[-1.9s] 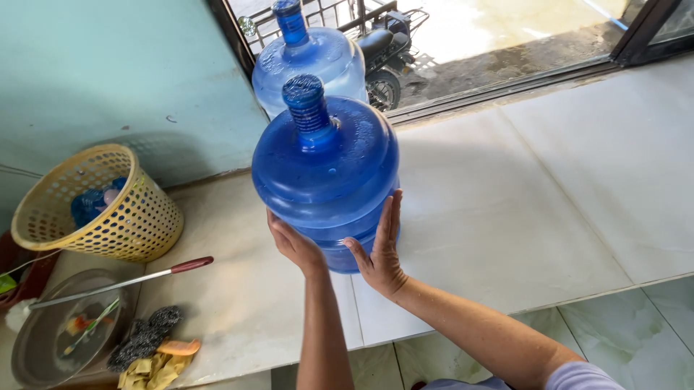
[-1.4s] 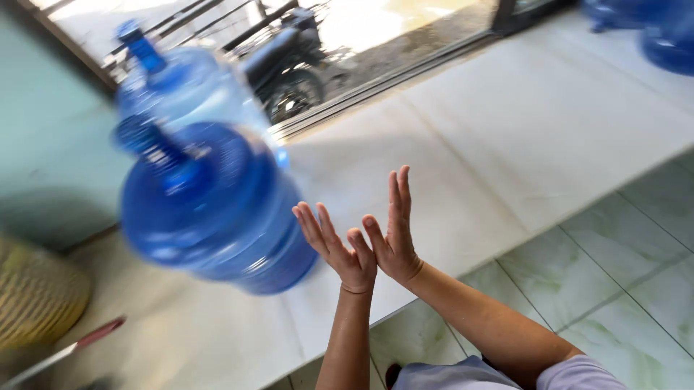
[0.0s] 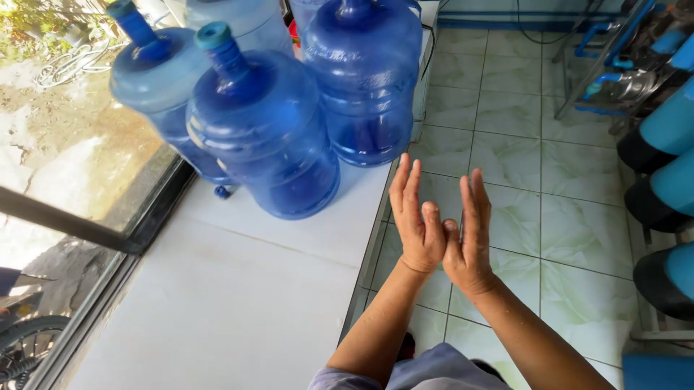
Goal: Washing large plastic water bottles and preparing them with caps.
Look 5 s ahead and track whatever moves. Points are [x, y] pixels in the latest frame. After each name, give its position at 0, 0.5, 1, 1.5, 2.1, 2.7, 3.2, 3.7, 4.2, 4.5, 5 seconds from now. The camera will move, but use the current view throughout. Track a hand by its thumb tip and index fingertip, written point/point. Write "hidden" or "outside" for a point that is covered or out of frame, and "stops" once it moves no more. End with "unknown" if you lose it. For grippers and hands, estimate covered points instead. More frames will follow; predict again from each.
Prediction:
large blue water bottle with white-topped cap: [363, 81] [363, 81] [363, 81] [367, 116] [293, 361] [116, 353] [81, 284] [81, 225] stops
large blue water bottle with teal cap: [266, 130] [266, 130] [266, 130] [266, 130] [266, 130] [266, 130] [266, 130] [266, 130] [266, 130] [252, 139] [229, 161]
left hand: [429, 202]/[418, 163] [455, 83]/[433, 56] [364, 76]/[326, 74] [398, 135]/[354, 144] outside outside [6, 373]/outside [30, 308]/outside [228, 199]/[191, 195] [248, 192]/[207, 194] [223, 225]/[178, 232]
right hand: [454, 219]/[464, 183] [463, 101]/[461, 68] [404, 36]/[391, 1] [415, 101]/[390, 55] [376, 361]/[315, 283] [143, 379]/[104, 302] [71, 316]/[67, 245] [83, 263]/[87, 204] [265, 140]/[273, 97] [281, 119]/[283, 87] [252, 150]/[252, 110]

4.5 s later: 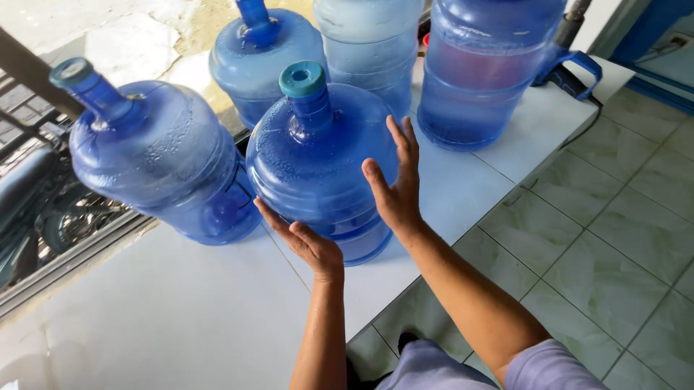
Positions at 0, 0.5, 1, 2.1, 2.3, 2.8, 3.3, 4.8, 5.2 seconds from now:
large blue water bottle with teal cap: [323, 170] [286, 187] [266, 202] outside hidden hidden hidden hidden hidden
left hand: [290, 227]/[256, 201] [248, 249]/[213, 225] [244, 251]/[203, 231] outside unknown
right hand: [366, 162]/[391, 120] [316, 184]/[342, 134] [304, 187]/[333, 141] outside outside unknown

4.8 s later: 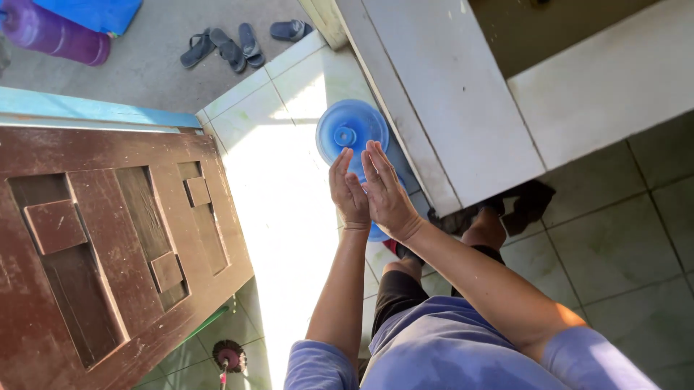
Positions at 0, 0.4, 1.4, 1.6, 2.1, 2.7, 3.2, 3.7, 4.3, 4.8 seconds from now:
empty blue water bottle: [378, 229] [378, 229] outside hidden outside outside outside outside outside outside
blue bottle cap: [376, 228] [376, 228] outside hidden outside outside hidden hidden outside outside
left hand: [350, 172]/[350, 153] [378, 233]/[358, 202] outside unknown
right hand: [368, 180]/[366, 149] [383, 234]/[384, 207] outside unknown

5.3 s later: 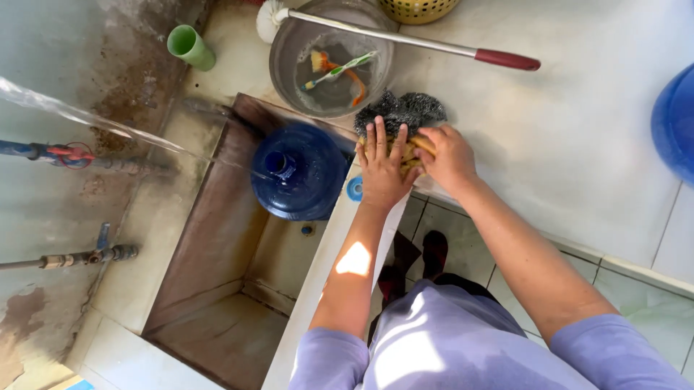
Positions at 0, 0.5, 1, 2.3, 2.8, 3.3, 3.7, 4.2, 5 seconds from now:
empty blue water bottle: [298, 172] [298, 172] [298, 172] [298, 172] [298, 172] [298, 172] [298, 172] [292, 198] [275, 222]
orange-handled knife: [421, 141] [469, 163] [359, 162] [283, 220] [286, 218] [290, 215] [293, 213] [321, 241] [267, 315]
left hand: [421, 169]/[403, 126] [390, 134]/[384, 118] [406, 199]/[396, 173] [265, 236]/[251, 231] [284, 217]/[288, 220] [292, 206]/[299, 206] [268, 199]/[259, 189] [270, 190]/[261, 175] [237, 245]/[245, 222]
right hand: [417, 151]/[420, 130] [478, 174]/[468, 155] [380, 179]/[363, 175] [293, 228]/[290, 219] [307, 213]/[315, 218] [300, 218]/[293, 220] [301, 231]/[293, 213] [326, 245]/[319, 230] [266, 321]/[270, 293]

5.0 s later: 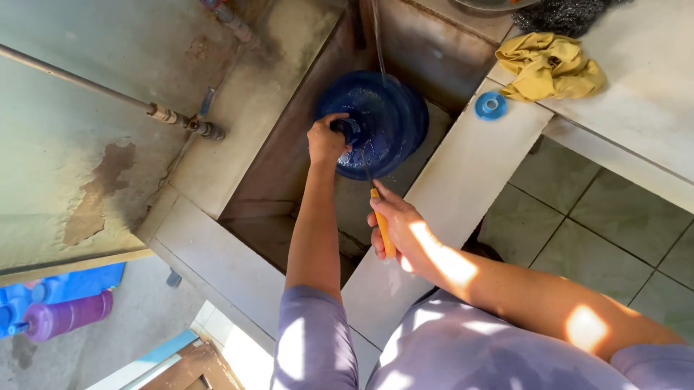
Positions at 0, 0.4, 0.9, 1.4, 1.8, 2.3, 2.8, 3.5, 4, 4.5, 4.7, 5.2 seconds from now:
empty blue water bottle: [371, 125] [356, 128] [365, 129] [374, 128] [380, 118] [382, 121] [421, 101] [408, 92] [408, 92] [408, 92] [408, 92] [396, 89]
orange-handled knife: [375, 197] [352, 188] [365, 176] [398, 169] [399, 152] [406, 139] [560, 78] [589, 55] stops
steel wool scrubber: [564, 15] [564, 15] [564, 15] [564, 15] [564, 15] [564, 15] [564, 15] [564, 15] [564, 15] [564, 15] [564, 15] [549, 13]
blue plastic seal scrap: hidden hidden hidden hidden hidden hidden [429, 71] [550, 23] outside hidden hidden hidden
left hand: [335, 137]/[347, 114] [329, 137]/[340, 117] [348, 137]/[351, 122] [355, 134]/[360, 117] [359, 123]/[366, 108] [360, 113]/[365, 101] [420, 78]/[429, 56] [535, 38]/[555, 10] outside outside [402, 25]/[402, 12] [410, 71]/[401, 57]
right hand: [375, 202]/[375, 181] [351, 194]/[354, 173] [363, 179]/[371, 160] [397, 174]/[396, 150] [396, 157]/[396, 139] [415, 159]/[423, 122] [526, 117]/[569, 75] [577, 30]/outside outside outside [461, 13]/outside [540, 44]/[553, 21]

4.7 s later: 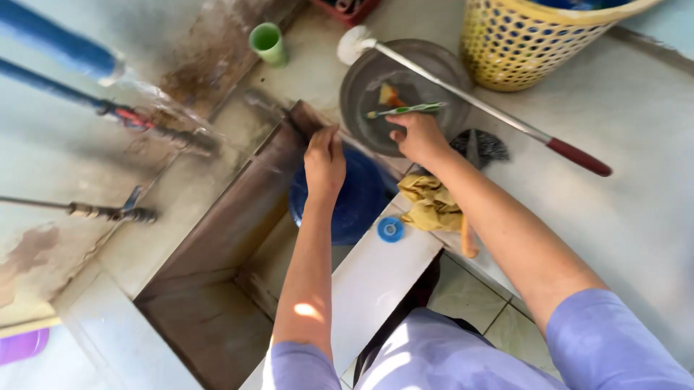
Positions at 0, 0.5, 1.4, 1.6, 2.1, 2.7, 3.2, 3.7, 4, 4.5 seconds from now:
empty blue water bottle: [340, 195] [332, 186] [337, 188] [347, 186] [346, 189] [333, 197] [327, 203] [265, 265] [240, 268] [230, 267]
steel wool scrubber: [477, 148] [465, 145] [474, 139] [484, 136] [475, 139] [393, 115] [401, 101] [274, 260] [242, 227] [229, 257]
left hand: [336, 137]/[336, 125] [345, 172]/[337, 159] [345, 168]/[335, 160] [352, 168]/[341, 160] [349, 165]/[335, 164] [337, 177]/[325, 174] [320, 190]/[302, 183] [238, 242]/[220, 249] [229, 247]/[205, 249] [190, 268]/[180, 282]
right hand: [392, 131]/[387, 117] [455, 170]/[464, 155] [443, 155]/[450, 137] [458, 150]/[455, 140] [486, 145]/[481, 137] [402, 124]/[390, 114] [411, 89]/[401, 81] [271, 264]/[249, 255] [227, 242]/[221, 225] [234, 263]/[215, 261]

